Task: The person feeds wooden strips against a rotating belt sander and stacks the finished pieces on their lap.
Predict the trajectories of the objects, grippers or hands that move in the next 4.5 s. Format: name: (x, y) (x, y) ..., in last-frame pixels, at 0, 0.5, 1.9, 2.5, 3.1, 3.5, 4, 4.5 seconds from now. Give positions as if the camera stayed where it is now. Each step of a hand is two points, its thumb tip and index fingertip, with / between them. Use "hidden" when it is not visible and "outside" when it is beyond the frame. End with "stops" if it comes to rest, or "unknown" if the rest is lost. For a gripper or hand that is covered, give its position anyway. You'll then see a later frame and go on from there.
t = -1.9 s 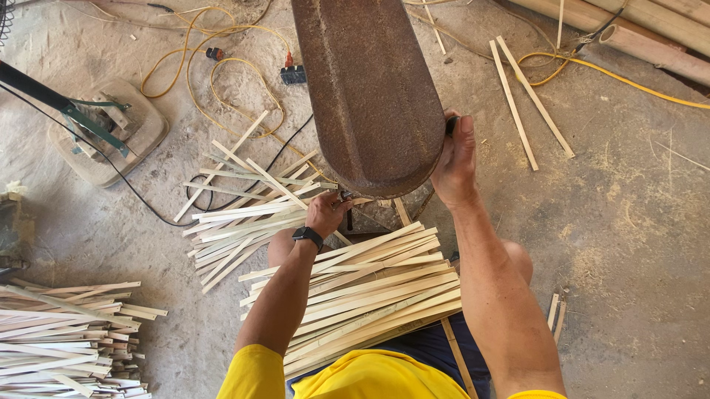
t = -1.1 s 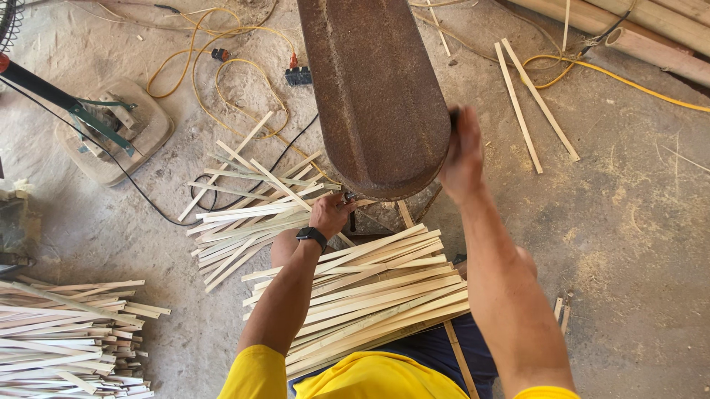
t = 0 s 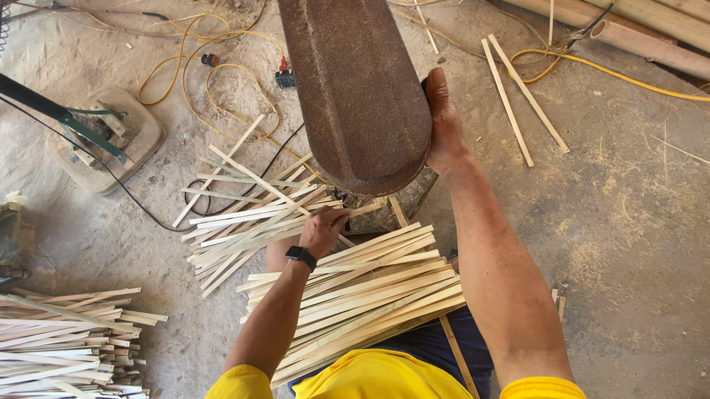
black machine lever knob: (425, 85) (425, 89) (446, 147) (426, 86) (425, 82) (425, 86) (427, 88) (434, 111)
thin pale wooden strip: hidden hidden hidden hidden (335, 245) (300, 219) (294, 214) (292, 213)
left hand: (345, 217)/(347, 211) (345, 206)/(343, 200) (344, 205)/(343, 200) (342, 208)/(342, 203) (371, 233)/(371, 231) (343, 210)/(341, 204) (345, 205)/(344, 199) (344, 204)/(342, 199)
right hand: (442, 77)/(410, 80) (444, 80)/(410, 83) (460, 147)/(431, 139) (444, 75)/(416, 78) (445, 74)/(411, 74) (444, 77)/(406, 81) (446, 80)/(409, 83) (450, 109)/(415, 121)

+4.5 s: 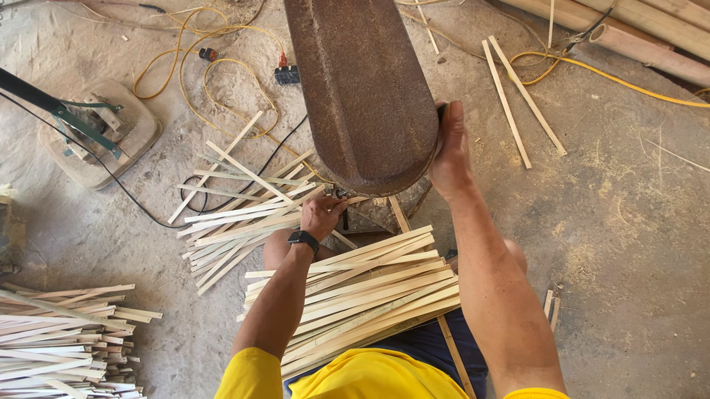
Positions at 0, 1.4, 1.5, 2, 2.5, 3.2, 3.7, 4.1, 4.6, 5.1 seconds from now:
black machine lever knob: (440, 112) (426, 75) (424, 76) (434, 72) (433, 74) (432, 79) (446, 112) (448, 126) (455, 140) (432, 75)
thin pale wooden strip: (293, 212) (288, 218) (271, 213) (265, 208) (265, 208) hidden hidden hidden hidden hidden
thin pale wooden strip: hidden hidden hidden (348, 242) (299, 222) (291, 215) (293, 213) (291, 214) (291, 216) (265, 218)
left hand: (346, 204)/(344, 198) (342, 207)/(342, 202) (327, 207)/(326, 203) (375, 234)/(374, 232) (343, 215)/(341, 208) (338, 205)/(337, 201) (346, 205)/(342, 202) (350, 203)/(347, 199) (351, 203)/(349, 201) (322, 204)/(320, 194)
right hand: (458, 110)/(420, 121) (441, 66)/(412, 79) (440, 65)/(410, 76) (450, 66)/(416, 73) (444, 69)/(412, 80) (447, 73)/(417, 82) (464, 111)/(431, 108) (462, 126)/(436, 122) (470, 138)/(443, 132) (445, 64)/(409, 77)

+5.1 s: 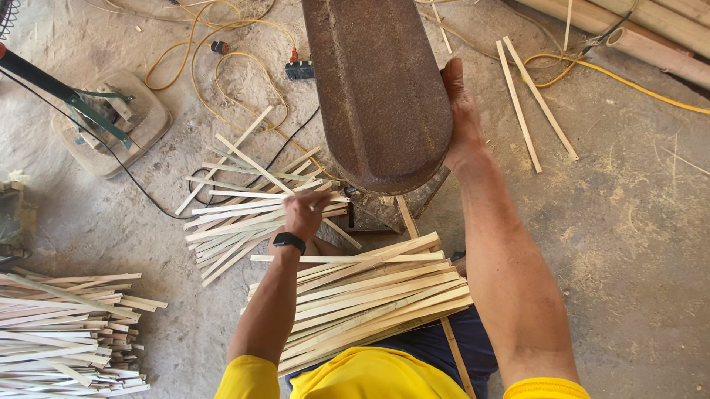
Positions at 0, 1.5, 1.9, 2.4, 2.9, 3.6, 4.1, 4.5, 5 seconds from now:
black machine lever knob: (443, 74) (440, 80) (446, 101) (457, 136) (458, 148) (433, 76) (437, 80) (435, 83) (449, 115)
thin pale wooden strip: hidden (341, 255) (341, 255) (341, 255) (341, 255) (345, 253) (310, 222) (295, 212) (296, 212)
left hand: (328, 201)/(326, 192) (353, 201)/(349, 199) (353, 201)/(348, 200) (354, 199)/(343, 203) (354, 198)/(345, 199) (377, 239)/(374, 224) (357, 215)/(360, 210) (349, 202)/(350, 197) (349, 202)/(350, 196)
right hand: (456, 63)/(419, 76) (458, 75)/(422, 79) (461, 94)/(426, 118) (471, 137)/(443, 131) (470, 149)/(446, 141) (453, 66)/(411, 76) (457, 72)/(410, 83) (453, 76)/(409, 100) (467, 116)/(430, 125)

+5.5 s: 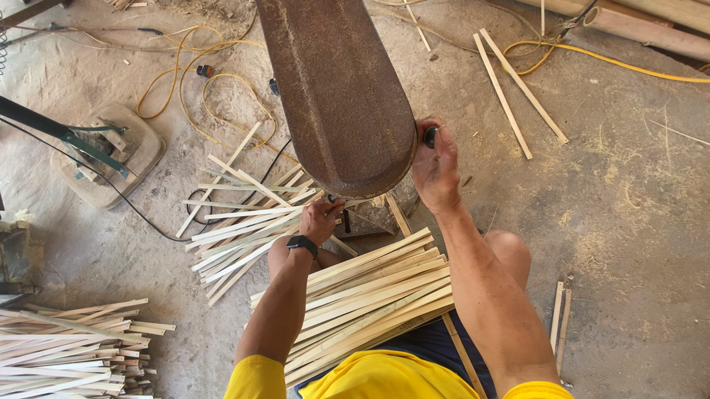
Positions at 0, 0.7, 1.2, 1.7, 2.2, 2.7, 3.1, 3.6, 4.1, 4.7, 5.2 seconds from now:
black machine lever knob: (430, 135) (403, 82) (402, 78) (401, 83) (404, 83) (416, 102) (425, 124) (431, 145) (405, 80) (397, 80) (400, 81)
thin pale wooden strip: hidden hidden (345, 262) (314, 244) (286, 223) (287, 222) (286, 222) (286, 225) (286, 225) hidden hidden
thin pale wooden strip: hidden hidden hidden (322, 248) (322, 248) (322, 248) (322, 248) (322, 248) (322, 248) (316, 248) (286, 222)
left hand: (341, 207)/(342, 200) (338, 210)/(340, 204) (378, 252)/(376, 242) (351, 224)/(351, 216) (338, 210)/(338, 205) (341, 208)/(340, 203) (342, 207)/(341, 202) (342, 207)/(341, 203) (340, 208)/(340, 203) (359, 221)/(360, 215) (339, 209)/(340, 203)
right hand: (442, 135)/(415, 133) (421, 66)/(391, 80) (419, 68)/(381, 89) (415, 72)/(383, 109) (420, 75)/(386, 107) (433, 98)/(402, 121) (439, 120)/(412, 123) (438, 140)/(416, 142) (425, 67)/(405, 72) (414, 67)/(383, 79) (414, 72)/(379, 104)

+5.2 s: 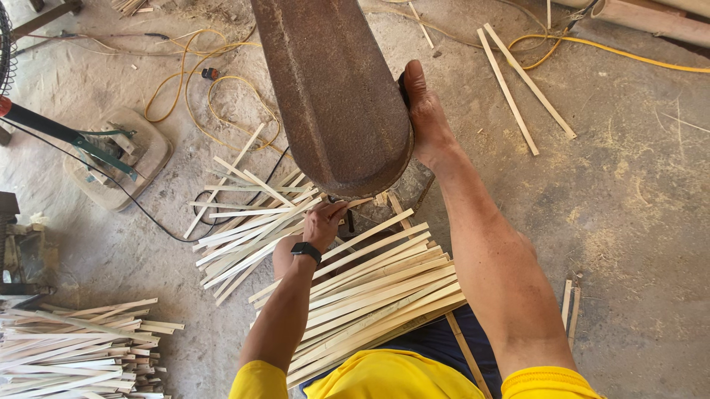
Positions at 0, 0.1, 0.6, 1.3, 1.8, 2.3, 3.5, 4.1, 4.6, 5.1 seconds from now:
black machine lever knob: (403, 82) (402, 83) (415, 106) (428, 137) (417, 110) (399, 101) (405, 86) (414, 103) (424, 135) (430, 154)
right hand: (416, 72)/(382, 105) (417, 74)/(381, 103) (433, 103)/(405, 125) (439, 134)/(414, 137) (432, 102)/(407, 113) (415, 86)/(394, 112) (421, 70)/(388, 84) (431, 92)/(399, 114) (442, 130)/(408, 139) (438, 152)/(414, 150)

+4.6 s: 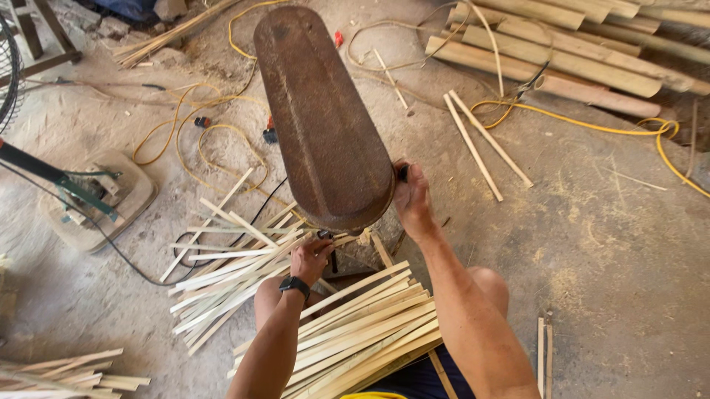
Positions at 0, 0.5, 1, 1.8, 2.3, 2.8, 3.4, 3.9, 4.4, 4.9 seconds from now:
black machine lever knob: (402, 172) (408, 189) (386, 149) (381, 130) (392, 131) (391, 133) (411, 172) (411, 179) (383, 121) (383, 122)
thin pale wooden strip: (325, 303) (325, 303) (325, 303) (322, 297) (288, 261) (284, 260) (283, 260) (283, 260) (256, 253) (259, 249)
left hand: (331, 247)/(329, 242) (332, 251)/(331, 246) (330, 252)/(328, 247) (358, 273)/(360, 270) (331, 251)/(329, 246) (328, 247)/(327, 245) (332, 245)/(331, 241) (332, 244)/(331, 242) (300, 243)/(298, 234) (360, 267)/(361, 267)
right hand: (417, 167)/(388, 175) (414, 187)/(393, 184) (396, 133)/(374, 135) (393, 116)/(373, 126) (405, 122)/(389, 128) (405, 123)/(392, 127) (423, 174)/(395, 175) (422, 175)/(396, 180) (392, 113)/(374, 122) (394, 116)/(375, 124)

